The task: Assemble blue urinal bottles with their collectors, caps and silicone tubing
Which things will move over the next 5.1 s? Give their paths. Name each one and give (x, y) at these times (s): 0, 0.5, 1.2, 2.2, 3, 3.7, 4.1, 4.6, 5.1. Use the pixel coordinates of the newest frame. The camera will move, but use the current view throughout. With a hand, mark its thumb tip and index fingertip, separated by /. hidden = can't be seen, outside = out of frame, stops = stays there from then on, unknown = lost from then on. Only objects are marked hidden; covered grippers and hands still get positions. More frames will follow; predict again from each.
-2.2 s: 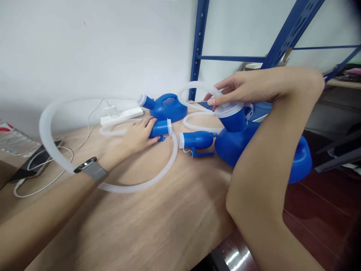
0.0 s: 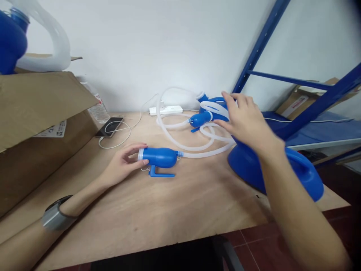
blue collector cup with handle: (160, 157) (156, 158) (157, 158) (161, 155) (176, 158) (166, 157) (161, 161) (161, 157) (166, 144)
translucent silicone tube: (214, 151) (214, 151) (214, 151) (214, 151) (214, 151) (214, 151) (214, 151) (214, 151) (216, 138)
translucent collector cap with strap: (140, 156) (143, 151) (140, 156) (143, 148) (137, 164) (127, 149) stops
white silicone rim ring: (143, 156) (146, 152) (144, 155) (146, 148) (159, 158) (149, 153) (143, 157) (137, 152) (150, 166)
translucent bottle cap with tube spout: (249, 128) (240, 129) stops
left hand: (149, 159)/(148, 147) (152, 162)/(145, 146) (151, 171)/(153, 156) (139, 160)/(143, 157) (123, 161)/(141, 153) (146, 162)/(149, 159) (149, 163)/(146, 166) (142, 157)/(141, 161) (151, 174)/(152, 172)
right hand: (207, 120)/(207, 103) (156, 168)/(156, 144) (159, 166)/(152, 148) (159, 168)/(168, 150) (175, 169)/(177, 152) (167, 171)/(171, 148) (163, 176)/(166, 153) (161, 172)/(165, 148) (177, 156)/(174, 140)

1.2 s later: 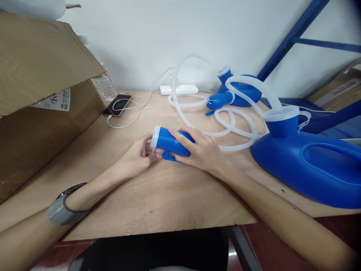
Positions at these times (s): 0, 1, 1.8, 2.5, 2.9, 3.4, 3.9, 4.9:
blue collector cup with handle: (174, 142) (177, 138) (193, 143) (183, 141) (179, 146) (177, 141) (182, 127) (174, 116)
translucent silicone tube: (251, 128) (251, 128) (251, 128) (251, 128) (251, 128) (251, 128) (274, 118) (339, 122)
translucent collector cap with strap: (155, 138) (158, 130) (151, 147) (145, 128) stops
white silicone rim ring: (157, 138) (160, 130) (174, 142) (165, 136) (159, 140) (152, 134) (165, 150) (150, 139)
left hand: (167, 156)/(167, 140) (153, 142)/(156, 140) (136, 143)/(154, 135) (162, 145)/(164, 142) (166, 146)/(162, 150) (157, 140)/(154, 144) (165, 158)/(166, 157) (196, 142)/(188, 148)
right hand: (174, 150)/(167, 131) (174, 153)/(183, 134) (191, 155)/(193, 137) (182, 156)/(187, 132) (178, 161)/(182, 138) (176, 157)/(181, 131) (194, 141)/(191, 123) (187, 140)/(186, 113)

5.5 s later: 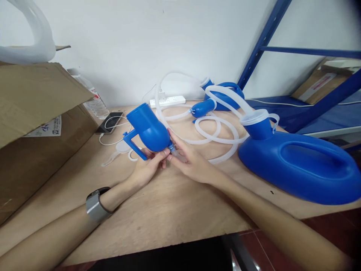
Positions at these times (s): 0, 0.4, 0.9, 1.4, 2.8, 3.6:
blue collector cup with handle: (149, 128) (153, 123) (155, 123) (153, 124) (148, 166) (155, 168)
translucent silicone tube: (235, 139) (232, 140) (231, 143) (231, 143) (228, 136) (233, 135)
left hand: (171, 149)/(166, 161) (167, 142)/(163, 152) (168, 144)/(165, 156) (169, 147)/(166, 159) (157, 184)/(148, 159) (158, 181)/(153, 154)
right hand: (168, 154)/(161, 128) (165, 148)/(158, 141) (165, 149)/(160, 143) (166, 150)/(171, 145) (164, 163)/(159, 156) (167, 160)/(159, 158)

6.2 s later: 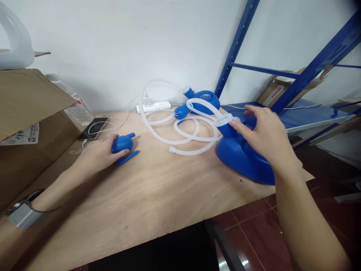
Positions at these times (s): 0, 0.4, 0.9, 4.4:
blue urinal bottle: (248, 157) (247, 155) (246, 153) (239, 163)
blue collector cup with handle: (121, 145) (111, 146) (108, 148) (108, 148)
translucent bottle cap with tube spout: (223, 120) (223, 120) (223, 120) (206, 124)
left hand: (130, 149)/(123, 137) (136, 155)/(141, 138) (142, 162)/(146, 157) (204, 124)/(201, 132)
right hand: (231, 122)/(240, 108) (221, 127)/(237, 128) (219, 126)/(242, 126) (205, 147)/(198, 136)

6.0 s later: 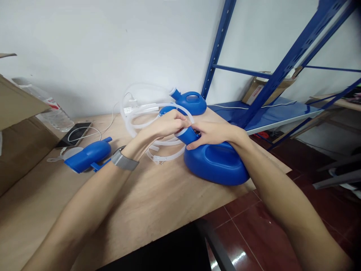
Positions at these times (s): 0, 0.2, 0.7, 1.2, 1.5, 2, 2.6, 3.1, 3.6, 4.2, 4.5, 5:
blue urinal bottle: (216, 162) (216, 162) (217, 163) (216, 163) (212, 163) (206, 160) (211, 158) (206, 163) (208, 164) (209, 162) (211, 163) (212, 163)
left hand: (191, 127)/(181, 131) (191, 126)/(180, 132) (181, 135)/(180, 138) (179, 141)/(177, 143) (172, 141)/(176, 136) (174, 144)/(171, 148) (145, 98)/(140, 113) (170, 134)/(173, 136) (172, 133)/(176, 137) (170, 144)/(175, 145) (172, 143)/(173, 150) (171, 143)/(170, 151)
right hand: (186, 149)/(174, 134) (186, 149)/(173, 133) (186, 148)/(179, 137) (186, 154)/(184, 143) (183, 155)/(172, 129) (175, 156)/(167, 135) (182, 156)/(180, 147) (168, 159)/(169, 149) (171, 160)/(173, 151) (170, 159)/(169, 151) (169, 159)/(170, 152) (172, 158)/(173, 149)

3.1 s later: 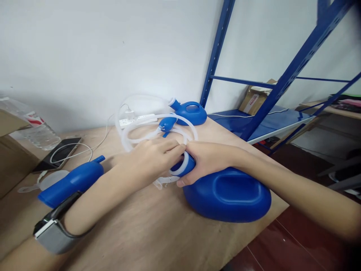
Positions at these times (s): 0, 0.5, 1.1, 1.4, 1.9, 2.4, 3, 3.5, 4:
blue urinal bottle: (227, 193) (227, 192) (230, 191) (231, 191) (234, 192) (235, 191) (233, 192) (232, 192) (218, 195)
left hand: (177, 154)/(180, 155) (181, 154)/(184, 157) (180, 169)/(185, 169) (182, 169)/(184, 178) (181, 169)/(180, 179) (181, 168)/(176, 180) (173, 174)/(175, 178) (175, 173)/(176, 178) (176, 175)/(175, 178)
right hand: (176, 189)/(176, 171) (179, 187)/(180, 173) (179, 187)/(177, 175) (178, 188)/(177, 175) (182, 186)/(181, 173) (181, 186)/(185, 172) (181, 186)/(178, 174) (179, 188)/(175, 174) (178, 187)/(169, 155)

